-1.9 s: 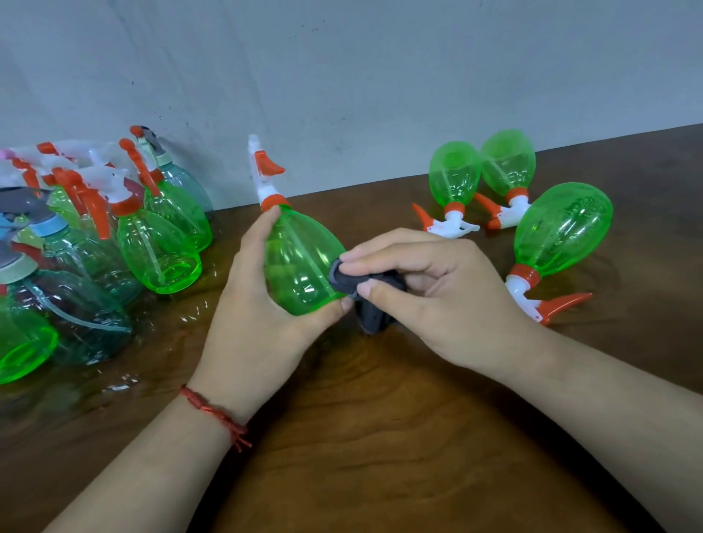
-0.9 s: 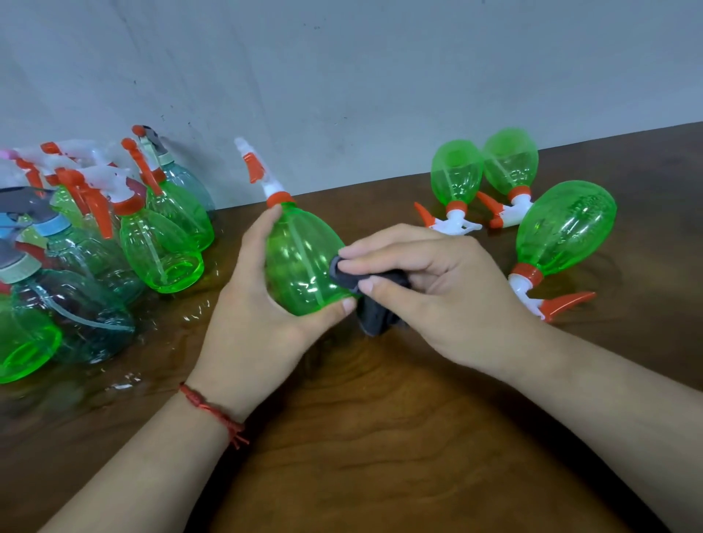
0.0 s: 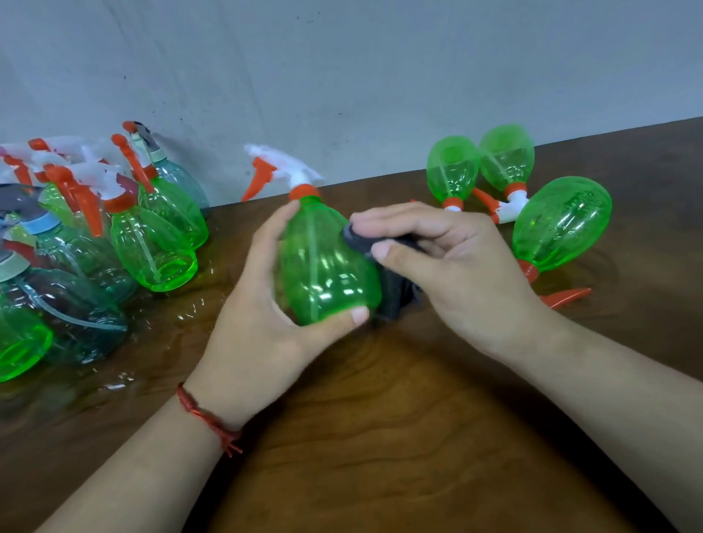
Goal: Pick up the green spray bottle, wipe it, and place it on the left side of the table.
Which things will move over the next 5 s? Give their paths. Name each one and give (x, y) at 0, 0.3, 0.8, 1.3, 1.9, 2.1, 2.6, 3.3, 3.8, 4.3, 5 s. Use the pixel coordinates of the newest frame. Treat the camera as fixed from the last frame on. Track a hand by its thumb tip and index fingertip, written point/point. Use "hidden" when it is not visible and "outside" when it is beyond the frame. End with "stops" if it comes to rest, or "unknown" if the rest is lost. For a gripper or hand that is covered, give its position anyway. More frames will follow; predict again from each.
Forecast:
green spray bottle with white nozzle tip: (324, 247) (320, 247) (356, 271) (324, 248) (309, 247) (346, 271) (314, 249) (287, 243) (293, 249) (289, 251) (314, 260)
dark gray cloth: (391, 270) (389, 277) (406, 252) (391, 273) (384, 281) (406, 255) (385, 279) (361, 295) (368, 296) (395, 271) (406, 278)
left hand: (366, 317)/(306, 207) (361, 317)/(304, 206) (383, 359)/(337, 222) (364, 315)/(303, 205) (334, 306)/(292, 216) (369, 330)/(329, 232) (353, 289)/(298, 202) (310, 238)/(289, 223) (278, 233)/(275, 202) (296, 250)/(279, 202) (337, 265)/(305, 200)
right hand: (380, 250)/(364, 229) (377, 251)/(359, 232) (391, 227)/(376, 199) (380, 250)/(364, 221) (376, 247)/(363, 215) (389, 227)/(375, 200) (377, 251)/(364, 221) (351, 285)/(337, 270) (350, 272)/(341, 256) (374, 234)/(363, 213) (377, 244)/(374, 222)

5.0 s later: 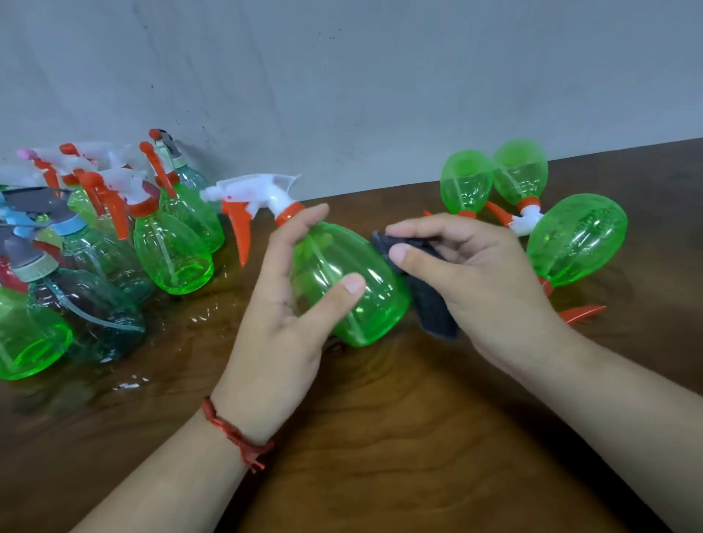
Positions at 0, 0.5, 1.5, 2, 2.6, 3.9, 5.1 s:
green spray bottle with white nozzle tip: (336, 269) (307, 255) (389, 295) (384, 297) (380, 313) (351, 264) (356, 280)
dark gray cloth: (424, 289) (388, 311) (455, 243) (427, 259) (458, 236) (417, 293) (415, 292)
left hand: (359, 275)/(328, 211) (349, 268)/(263, 202) (418, 362)/(392, 210) (419, 357)/(384, 210) (397, 352)/(358, 214) (355, 272)/(305, 227) (314, 256)/(335, 222)
right hand: (396, 255)/(394, 233) (376, 282)/(372, 248) (441, 205)/(434, 188) (415, 232)/(406, 220) (450, 200)/(445, 177) (404, 252)/(397, 228) (399, 246)/(398, 243)

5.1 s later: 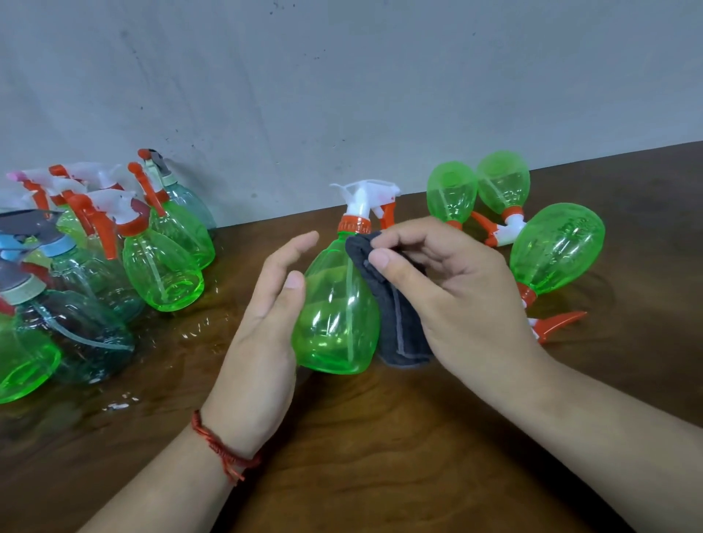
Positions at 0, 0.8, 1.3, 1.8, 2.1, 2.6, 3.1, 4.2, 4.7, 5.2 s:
green spray bottle with white nozzle tip: (341, 295) (346, 311) (346, 316) (342, 307) (324, 297) (323, 298) (309, 278) (130, 313) stops
dark gray cloth: (398, 306) (439, 232) (404, 267) (419, 279) (413, 292) (406, 278) (389, 336) (170, 404) (264, 367) (486, 246)
left hand: (299, 273)/(319, 238) (357, 327)/(353, 246) (365, 323)/(358, 249) (350, 316)/(344, 239) (333, 307)/(325, 228) (326, 307)/(323, 229) (298, 264)/(295, 256) (113, 353)/(58, 314) (241, 352)/(233, 334) (407, 210)/(420, 190)
right hand: (381, 261)/(380, 258) (425, 218)/(420, 185) (392, 247)/(377, 221) (409, 250)/(404, 228) (404, 250)/(402, 250) (402, 243)/(396, 229) (372, 298)/(358, 287) (139, 360)/(127, 357) (245, 325)/(237, 305) (479, 215)/(477, 190)

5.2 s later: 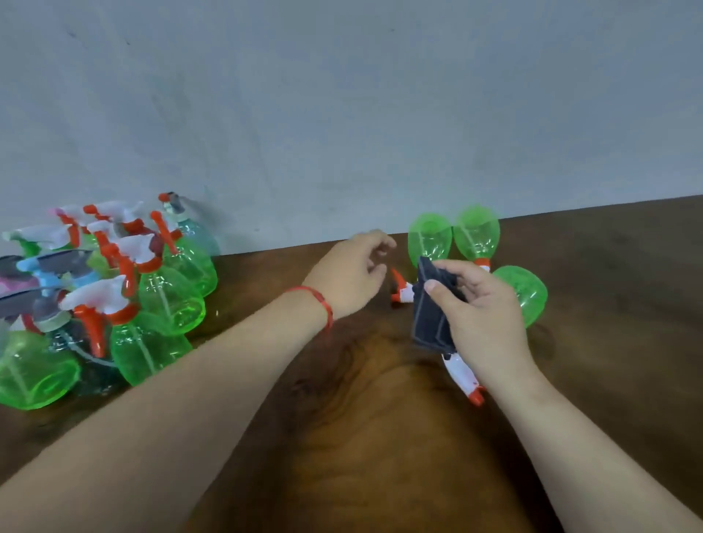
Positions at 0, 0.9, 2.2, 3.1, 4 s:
green spray bottle with orange nozzle tip: (429, 244) (307, 297) (304, 338) (309, 339) (312, 341)
dark gray cloth: (435, 308) (376, 361) (340, 326) (348, 325) (353, 320)
left hand: (380, 265)/(393, 247) (334, 310)/(299, 285) (318, 385)/(300, 296) (328, 387)/(305, 296) (340, 404)/(310, 298)
right hand: (431, 281)/(430, 262) (372, 335)/(367, 314) (340, 310)/(317, 291) (344, 300)/(324, 281) (353, 300)/(328, 285)

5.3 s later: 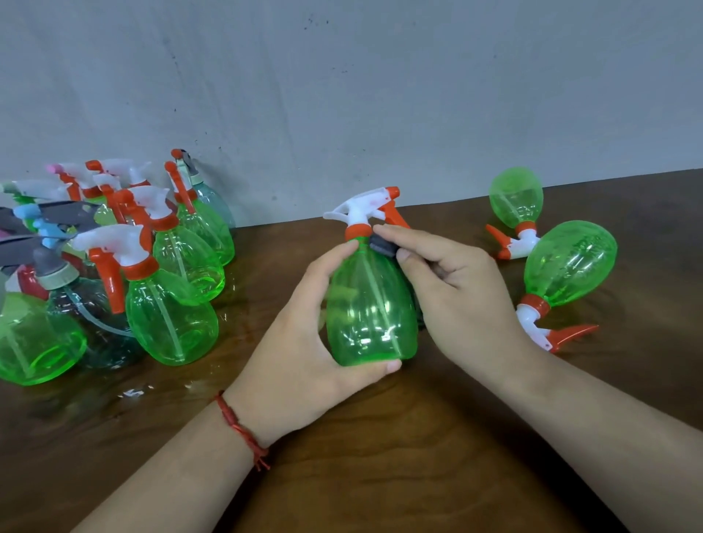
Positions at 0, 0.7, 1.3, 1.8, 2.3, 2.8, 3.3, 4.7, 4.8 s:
green spray bottle with orange nozzle tip: (369, 292) (303, 260) (359, 290) (319, 272) (372, 294) (301, 270) (374, 303) (364, 299) (341, 285)
dark gray cloth: (398, 254) (375, 304) (400, 284) (380, 302) (412, 279) (374, 303) (409, 280) (403, 286) (396, 293)
left hand: (397, 364)/(361, 244) (352, 308)/(286, 222) (391, 362)/(349, 245) (369, 323)/(310, 230) (397, 370)/(363, 251) (360, 305)/(286, 228) (398, 379)/(363, 262) (392, 364)/(358, 249) (379, 340)/(329, 238)
right hand: (406, 253)/(380, 229) (384, 283)/(353, 261) (397, 264)/(370, 245) (391, 279)/(356, 260) (399, 256)/(381, 232) (379, 287)/(345, 277) (400, 257)/(383, 236) (400, 269)/(373, 255) (394, 277)/(366, 263)

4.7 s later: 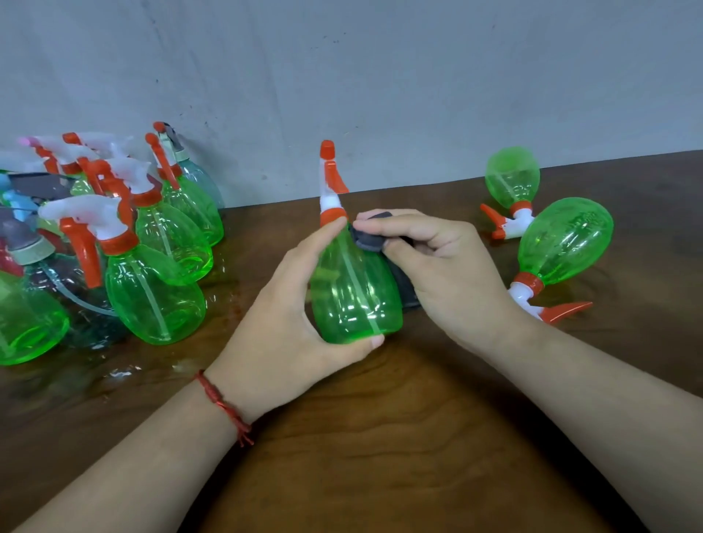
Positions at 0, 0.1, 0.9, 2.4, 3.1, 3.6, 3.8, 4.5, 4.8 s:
green spray bottle with orange nozzle tip: (353, 275) (329, 260) (362, 268) (294, 243) (339, 261) (307, 255) (305, 253) (300, 249) (288, 243)
dark gray cloth: (393, 262) (386, 270) (406, 253) (372, 281) (398, 268) (382, 274) (383, 275) (376, 284) (379, 296)
left hand: (381, 341)/(347, 223) (367, 317)/(317, 211) (388, 347)/(352, 221) (348, 281)/(277, 198) (372, 306)/(320, 208) (290, 226)/(293, 222) (273, 220)/(288, 226) (288, 229)/(286, 224) (284, 227)/(263, 206)
right hand: (390, 245)/(362, 230) (384, 253)/(355, 238) (393, 225)/(378, 201) (371, 260)/(343, 250) (382, 236)/(367, 212) (376, 249)/(361, 225) (371, 253)/(362, 227) (366, 262)/(364, 239) (369, 270)/(357, 256)

